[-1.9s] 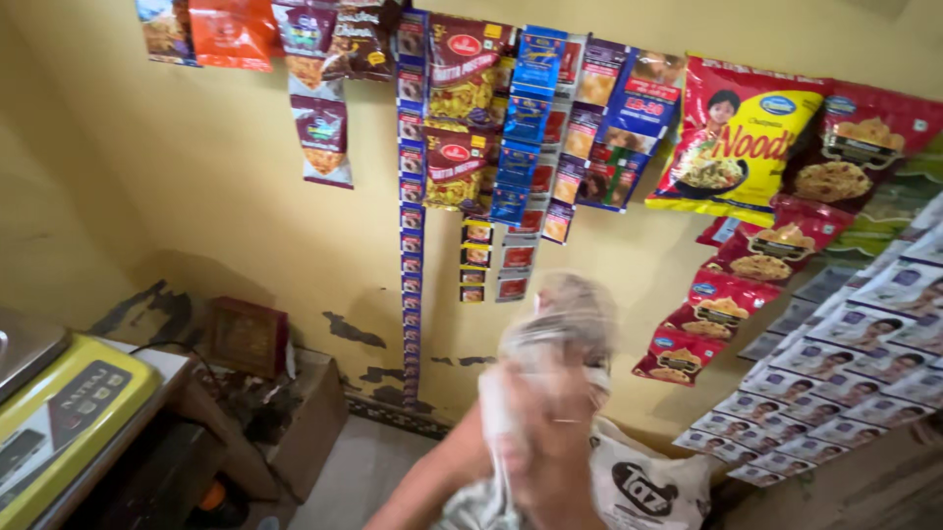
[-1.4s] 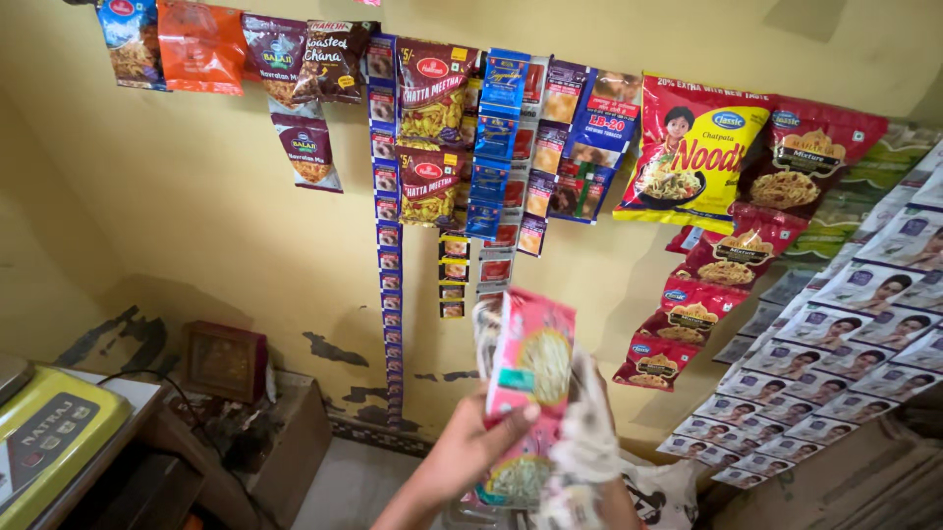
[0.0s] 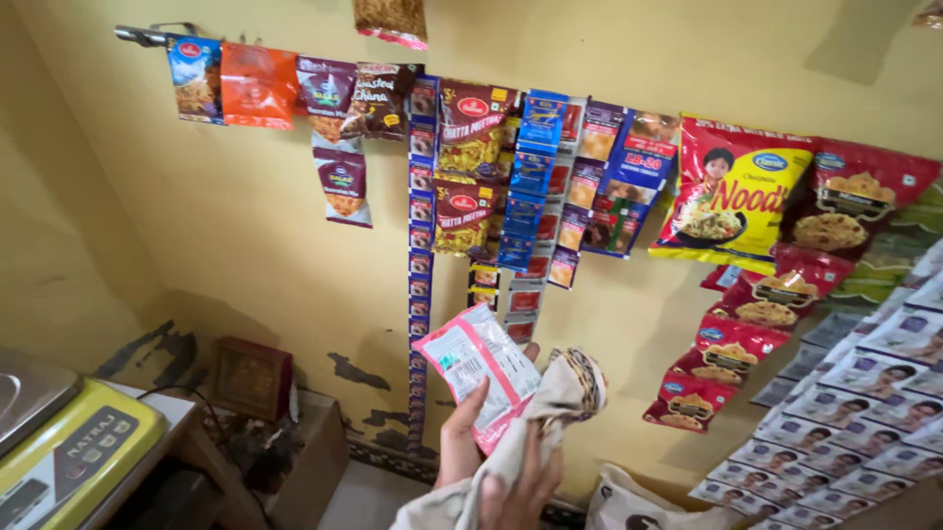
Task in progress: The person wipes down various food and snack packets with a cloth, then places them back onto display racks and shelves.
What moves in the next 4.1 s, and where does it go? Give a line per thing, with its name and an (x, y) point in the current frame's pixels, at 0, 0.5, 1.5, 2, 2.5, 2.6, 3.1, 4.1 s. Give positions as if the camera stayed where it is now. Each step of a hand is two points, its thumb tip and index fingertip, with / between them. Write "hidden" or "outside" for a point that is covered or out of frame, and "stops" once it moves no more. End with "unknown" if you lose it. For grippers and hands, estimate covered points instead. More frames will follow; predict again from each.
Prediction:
off-white patterned cloth: (523, 442) (470, 359) (341, 349) (246, 334) (239, 151) (264, 124) (346, 150) (249, 154)
pink snack packets: (479, 375) (439, 353) (300, 294) (191, 197) (134, 93) (164, 72) (268, 85) (279, 96)
blue All In One snack packets: (196, 79) (196, 79) (196, 79) (196, 79) (196, 79) (196, 79) (196, 79) (194, 47)
left hand: (482, 387)/(519, 368) (449, 383)/(452, 348) (307, 338)/(301, 278) (126, 218)/(137, 170) (136, 72)/(159, 75) (170, 55)/(187, 57) (283, 68)/(270, 36) (180, 24)/(181, 31)
right hand: (492, 453)/(519, 436) (451, 430)/(452, 380) (350, 282)/(358, 248) (207, 275)/(229, 245) (196, 32)/(196, 67) (222, 4)/(222, 42) (308, 48)/(320, 39) (196, 43)/(210, 67)

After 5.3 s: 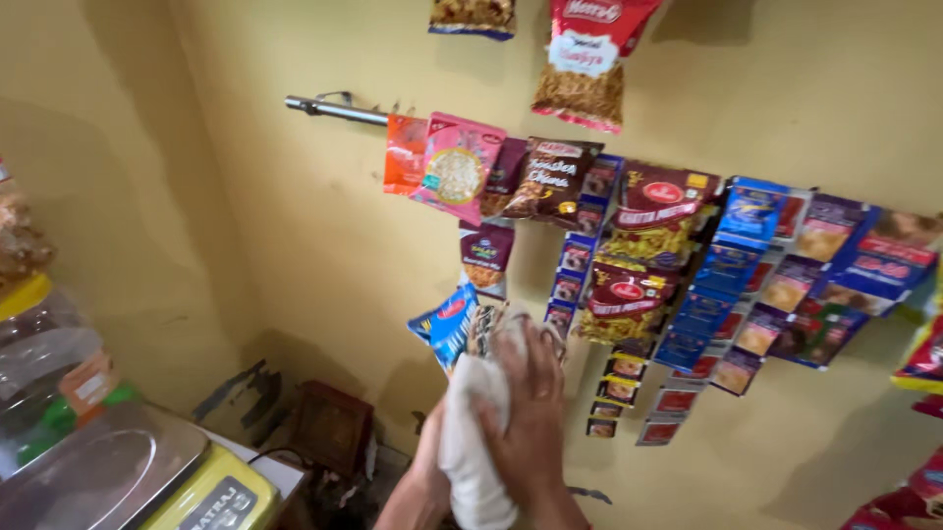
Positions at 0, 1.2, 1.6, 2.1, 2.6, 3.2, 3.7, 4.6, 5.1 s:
off-white patterned cloth: (479, 420) (648, 470) (677, 425) (641, 457) (605, 430) (695, 366) (507, 431) (441, 467) (402, 432)
blue All In One snack packets: (449, 331) (637, 354) (664, 437) (598, 481) (579, 431) (561, 380) (495, 330) (439, 352) (399, 328)
left hand: (467, 383)/(494, 376) (627, 420)/(591, 336) (625, 447)/(615, 330) (602, 444)/(618, 377) (591, 405)/(590, 343) (552, 381)/(555, 339) (485, 373)/(523, 360) (415, 373)/(435, 350) (388, 387)/(439, 369)
right hand: (485, 392)/(508, 331) (616, 387)/(672, 298) (707, 286)/(701, 270) (643, 366)/(625, 333) (588, 331)/(611, 279) (597, 296)/(601, 279) (530, 318)/(539, 297) (447, 479)/(446, 429) (393, 377)/(431, 317)

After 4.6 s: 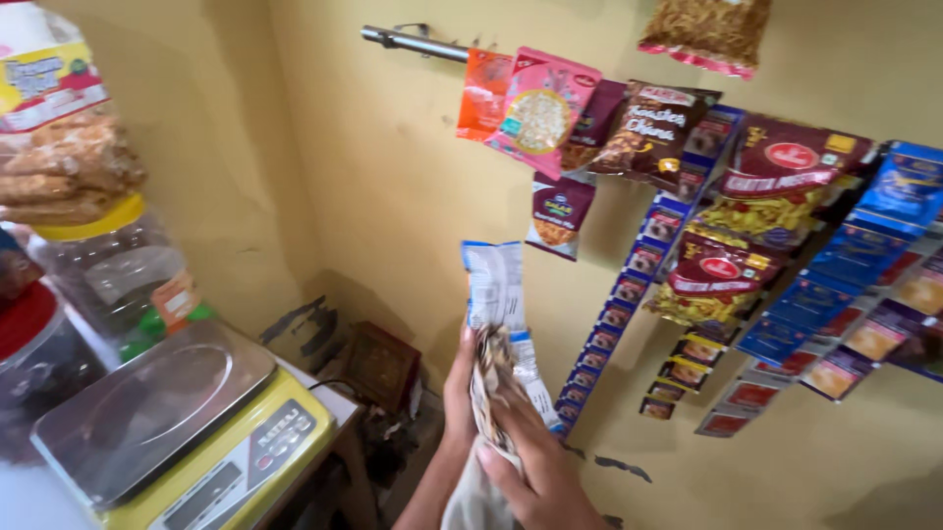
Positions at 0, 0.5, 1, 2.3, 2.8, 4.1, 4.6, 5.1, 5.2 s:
off-white patterned cloth: (489, 434) (456, 395) (497, 354) (453, 136) (484, 103) outside outside outside outside
blue All In One snack packets: (501, 317) (469, 286) (481, 296) outside outside hidden hidden outside outside
left hand: (470, 333)/(491, 312) (441, 344)/(494, 332) (453, 339)/(453, 298) outside outside outside outside outside outside
right hand: (495, 449)/(497, 396) (452, 337)/(498, 278) (534, 276)/(549, 252) (476, 25)/outside (502, 19)/outside outside outside outside outside

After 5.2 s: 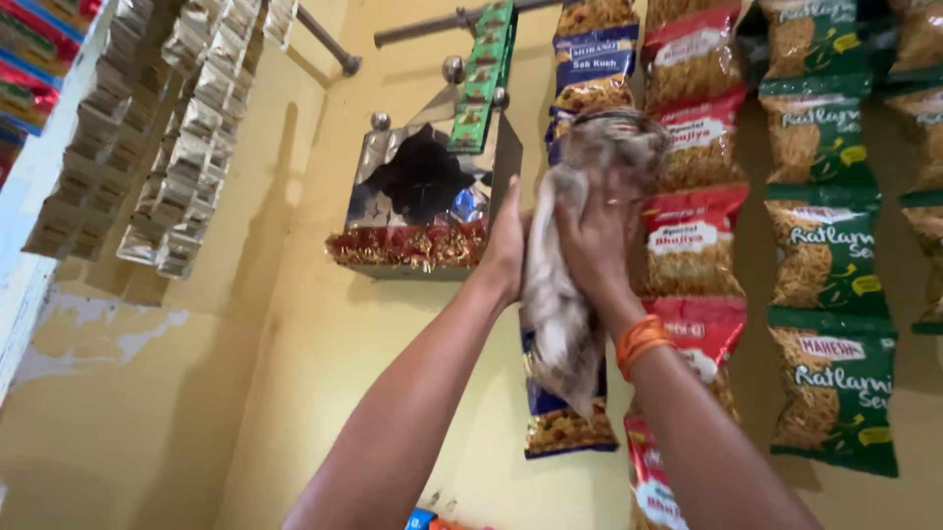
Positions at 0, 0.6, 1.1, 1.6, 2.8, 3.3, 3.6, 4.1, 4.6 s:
off-white patterned cloth: (567, 258) (547, 326) (538, 330) (508, 407) (495, 527) (622, 337) (612, 253) (602, 243) (585, 338)
strip of blue Sab Kuch packets: (575, 213) (567, 238) (576, 215) (571, 246) (567, 280) (575, 227) (566, 186) (586, 175) (559, 221)
left hand: (512, 181)/(566, 206) (500, 224)/(554, 239) (505, 285)/(550, 290) (501, 289)/(535, 279) (520, 292)/(542, 299) (566, 231)/(507, 197) (568, 198)/(547, 158) (594, 192)/(565, 147) (540, 246)/(506, 228)
right hand: (548, 213)/(569, 175) (573, 242)/(616, 211) (514, 302)/(523, 241) (513, 361)/(528, 304) (541, 491)/(573, 435) (570, 369)/(595, 324) (572, 252)/(587, 206) (610, 195)/(572, 176) (599, 251)/(581, 241)

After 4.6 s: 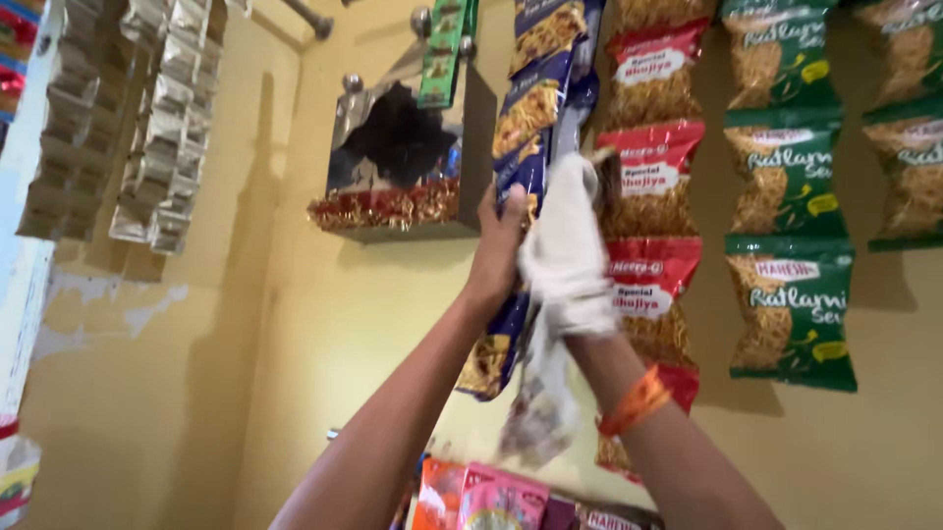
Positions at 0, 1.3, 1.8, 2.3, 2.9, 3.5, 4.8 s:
off-white patterned cloth: (563, 280) (709, 30) (652, 128) (622, 200) (642, 251) (662, 271) (589, 349)
strip of blue Sab Kuch packets: (523, 162) (554, 123) stops
strip of red Bhujiya packets: (651, 206) (677, 174) (660, 191) (668, 188) (644, 192) (656, 189) (663, 254)
left hand: (510, 191)/(483, 178) (679, 155)/(652, 135) (638, 157)/(651, 139) (582, 144)/(641, 138) (566, 164)/(631, 155) (604, 184)/(662, 177) (567, 328)/(622, 296)
right hand: (568, 190)/(557, 183) outside (629, 117)/(660, 90) (611, 180)/(629, 131) (627, 221)/(682, 178) (633, 278)/(689, 218) (608, 356)/(617, 298)

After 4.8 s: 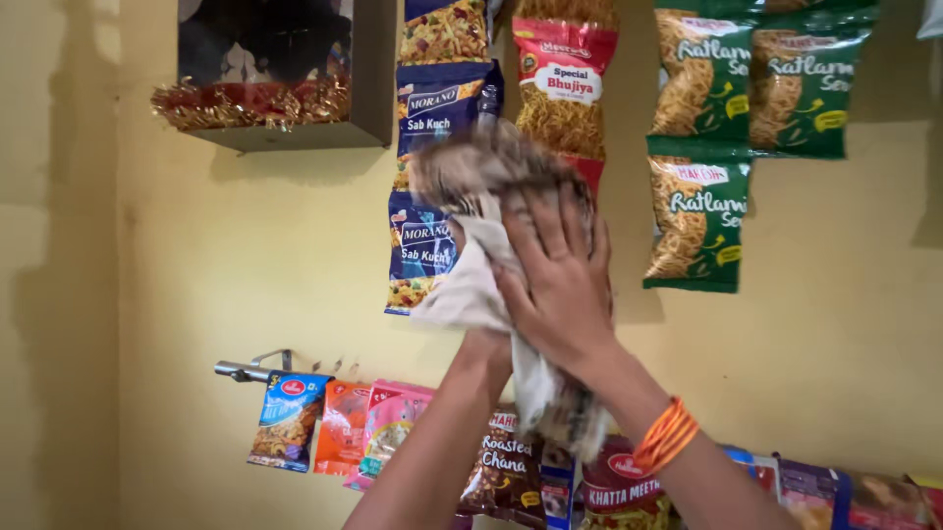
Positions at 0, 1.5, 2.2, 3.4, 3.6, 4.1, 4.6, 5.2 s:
off-white patterned cloth: (486, 258) (610, 395) (588, 275) (515, 359) (608, 312) outside outside outside
strip of red Bhujiya packets: (563, 140) (538, 139) (561, 0) (529, 35) outside outside stops
strip of green Ratlami Sev packets: (701, 118) (701, 118) (701, 118) (701, 118) (701, 118) outside outside outside
left hand: (461, 235)/(520, 196) (517, 226)/(506, 231) (604, 67)/outside (538, 136)/(500, 49) (577, 111)/(554, 37) outside outside outside
right hand: (507, 264)/(514, 198) (593, 415)/(603, 380) (566, 173)/(572, 142) (534, 342)/(538, 283) (601, 305)/(648, 251) outside outside outside

